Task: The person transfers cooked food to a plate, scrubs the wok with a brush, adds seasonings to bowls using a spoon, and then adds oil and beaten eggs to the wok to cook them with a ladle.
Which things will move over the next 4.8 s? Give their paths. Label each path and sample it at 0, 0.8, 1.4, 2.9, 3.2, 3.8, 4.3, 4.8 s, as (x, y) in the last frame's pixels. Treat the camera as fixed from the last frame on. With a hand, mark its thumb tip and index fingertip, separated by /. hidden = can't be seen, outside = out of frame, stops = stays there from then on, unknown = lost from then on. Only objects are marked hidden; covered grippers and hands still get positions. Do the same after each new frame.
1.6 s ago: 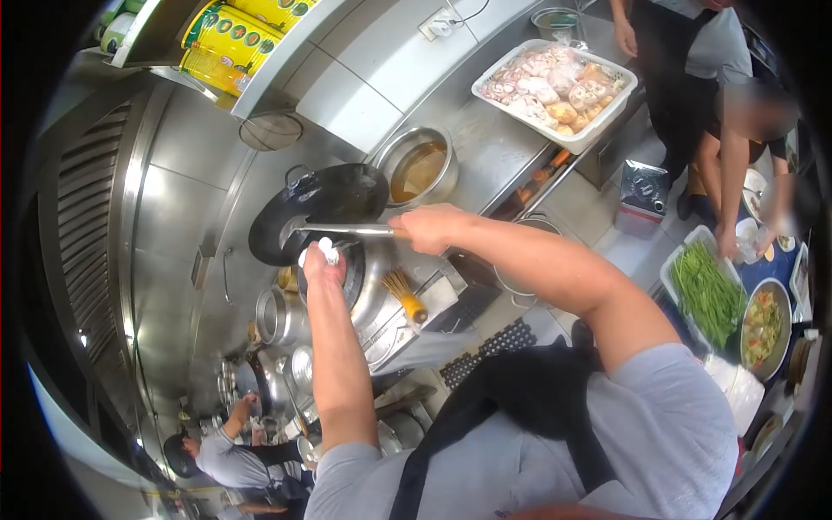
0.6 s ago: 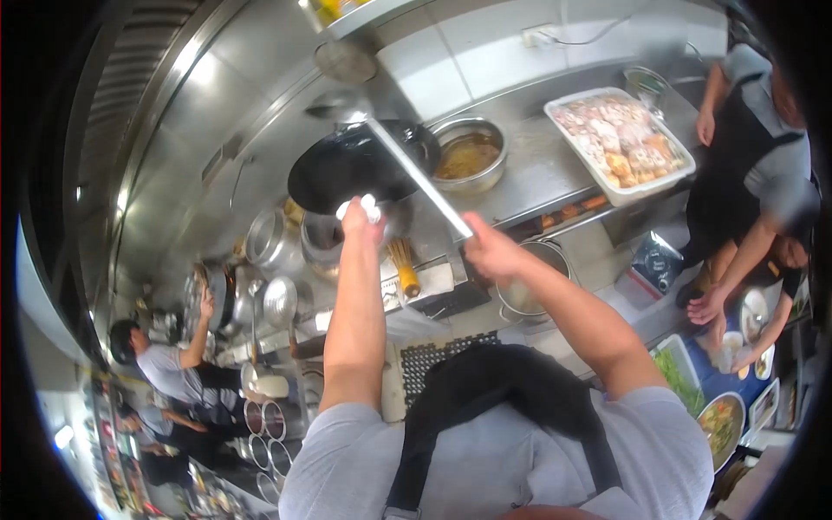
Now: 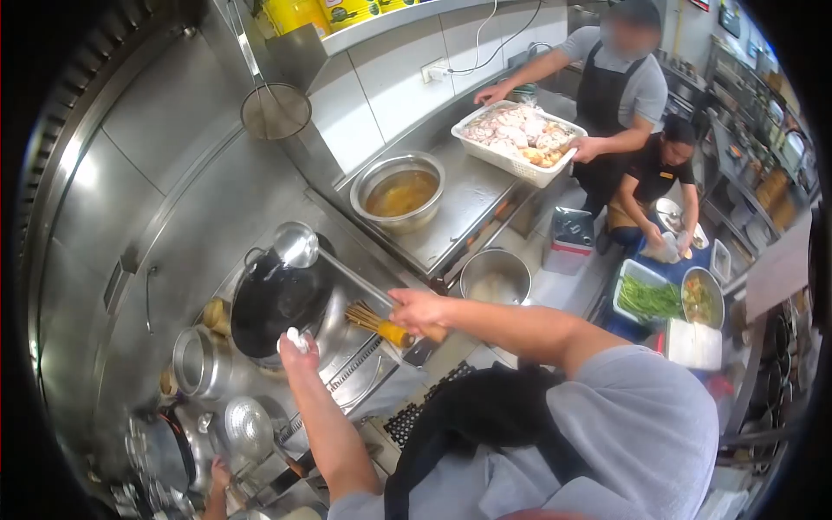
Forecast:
long steel ladle with wooden grip: (354, 277) (289, 301) (299, 298) outside outside outside hidden outside
white cloth: (298, 341) (280, 361) (313, 413) hidden hidden hidden hidden hidden
left hand: (283, 328)/(284, 325) (267, 354)/(280, 354) (320, 415)/(304, 412) outside outside outside outside outside
right hand: (391, 319)/(388, 293) (333, 327)/(325, 309) (350, 319)/(337, 301) outside outside outside unknown

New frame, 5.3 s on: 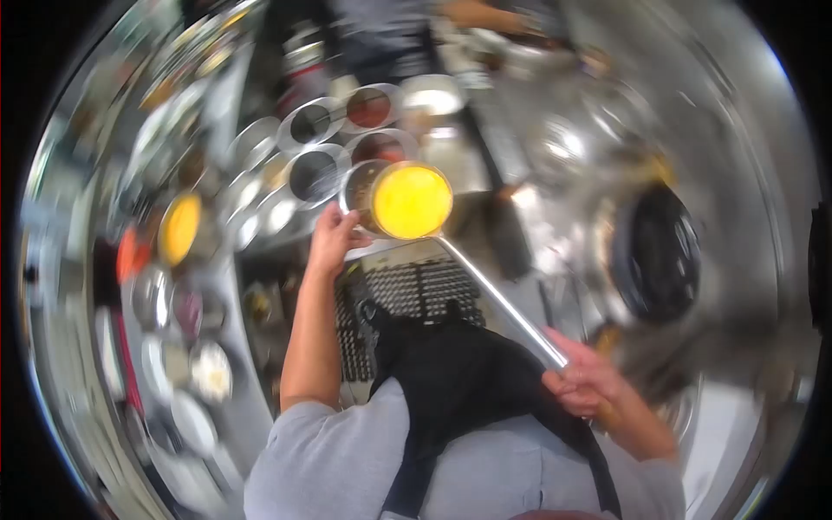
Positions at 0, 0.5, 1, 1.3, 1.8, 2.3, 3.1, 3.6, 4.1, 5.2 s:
long steel ladle with wooden grip: (484, 282) (689, 303) (660, 308) (656, 307) (675, 308) (654, 310) hidden hidden (664, 318) (690, 290)
small steel bowl: (365, 196) (669, 208) (722, 186) (702, 250) (604, 195) (302, 289) (150, 455) (150, 455) hidden hidden
left hand: (355, 213)/(352, 214) (644, 205)/(644, 201) (699, 192)/(702, 189) (683, 239)/(685, 243) (566, 192)/(560, 188) (288, 309)/(280, 316) (174, 434)/(173, 428) (262, 354)/(267, 346) (659, 275)/(659, 274) (648, 284)/(638, 277)
right hand: (566, 377)/(544, 331) (679, 342)/(683, 324) (608, 340)/(637, 334) (610, 345)/(636, 338) (641, 325)/(655, 322) (651, 316)/(642, 325) (413, 318)/(415, 314) (553, 311)/(553, 313) (650, 347)/(652, 342) (659, 307)/(678, 309)

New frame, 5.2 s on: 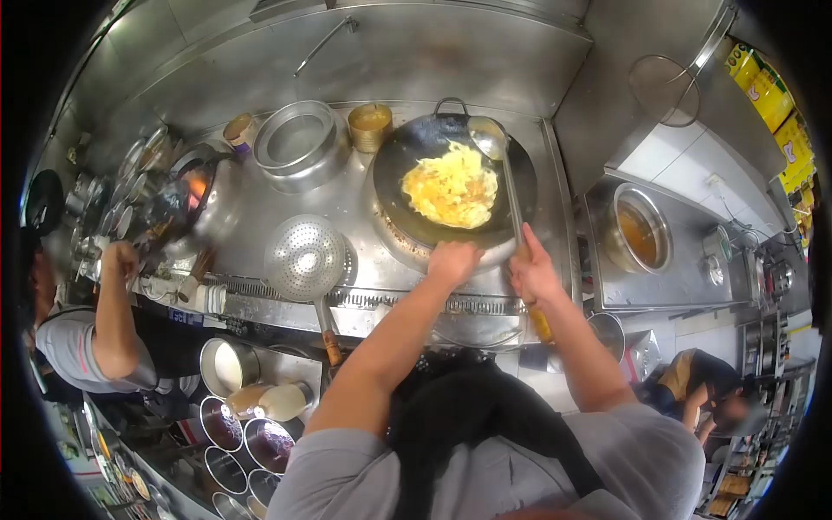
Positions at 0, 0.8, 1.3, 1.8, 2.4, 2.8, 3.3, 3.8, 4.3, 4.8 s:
long steel ladle with wooden grip: (512, 205) (496, 209) (530, 210) (507, 223) (499, 250) (507, 252) (658, 267) (634, 256) (521, 230) (503, 228)
left hand: (480, 254)/(468, 258) (488, 255)/(478, 260) (493, 250)/(481, 255) (490, 256)/(480, 258) (485, 254)/(473, 257) (490, 251)/(478, 256) (492, 249)/(479, 253) (487, 255)/(480, 253) (475, 286)/(479, 250) (475, 288)/(480, 250)
right hand: (510, 267)/(525, 230) (501, 259)/(509, 232) (538, 274)/(543, 237) (501, 276)/(510, 244) (518, 294)/(514, 266) (522, 345)/(530, 310) (634, 320)/(652, 297) (629, 345)/(643, 307) (534, 286)/(536, 253) (508, 278)/(514, 249)

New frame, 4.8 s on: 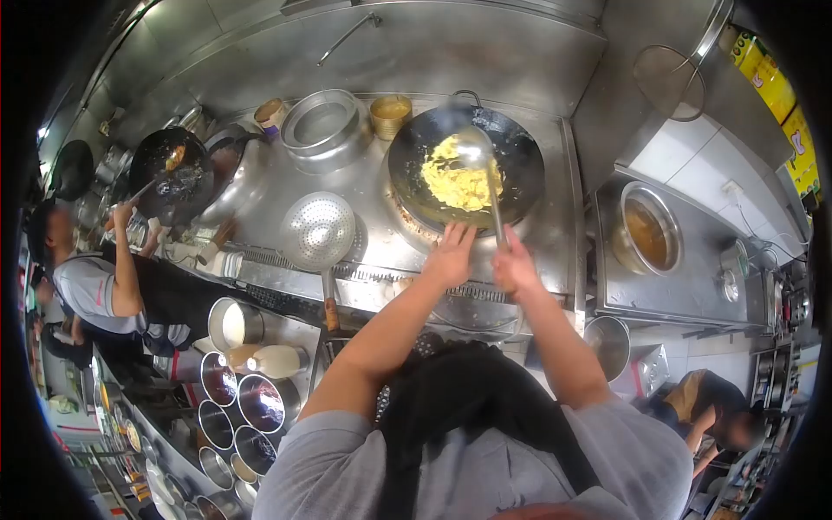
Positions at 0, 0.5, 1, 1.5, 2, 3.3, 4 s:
black wok: (465, 169) (464, 168) (456, 170) (460, 202) (456, 187) (468, 161) (468, 161)
long steel ladle with wooden grip: (495, 208) (497, 216) (503, 223) (535, 260) (527, 220) (505, 203) (493, 213)
left hand: (465, 264)/(472, 227) (462, 263)/(469, 226) (463, 249)/(466, 232) (500, 262)/(482, 265) (483, 269)/(466, 267) (462, 257)/(469, 221) (460, 264)/(464, 226)
right hand: (497, 256)/(508, 230) (482, 264)/(498, 237) (508, 322)/(516, 288) (630, 335)/(613, 290) (594, 311)/(587, 267) (530, 279)/(532, 249) (518, 275)/(519, 247)

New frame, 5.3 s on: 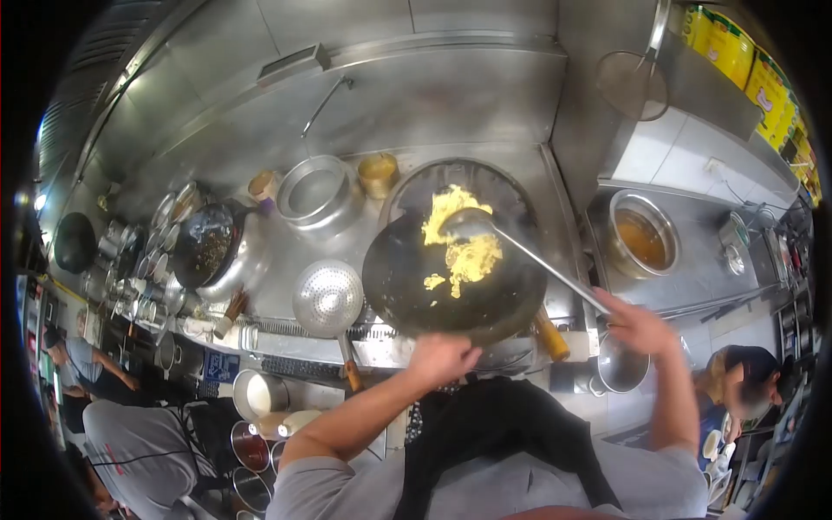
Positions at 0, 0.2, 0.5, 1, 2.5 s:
black wok: (454, 276) (452, 239) (444, 256) (432, 218) (439, 254)
long steel ladle with wooden grip: (536, 261) (537, 277) (518, 248) (471, 241) (516, 274)
left hand: (479, 348)/(466, 346) (475, 283)/(464, 289) (469, 333)/(457, 337) (464, 278)/(457, 282) (460, 316)/(445, 321)
right hand: (613, 331)/(599, 287) (624, 324)/(603, 287) (587, 314)/(574, 277) (491, 300)/(497, 276) (561, 378)/(559, 341)

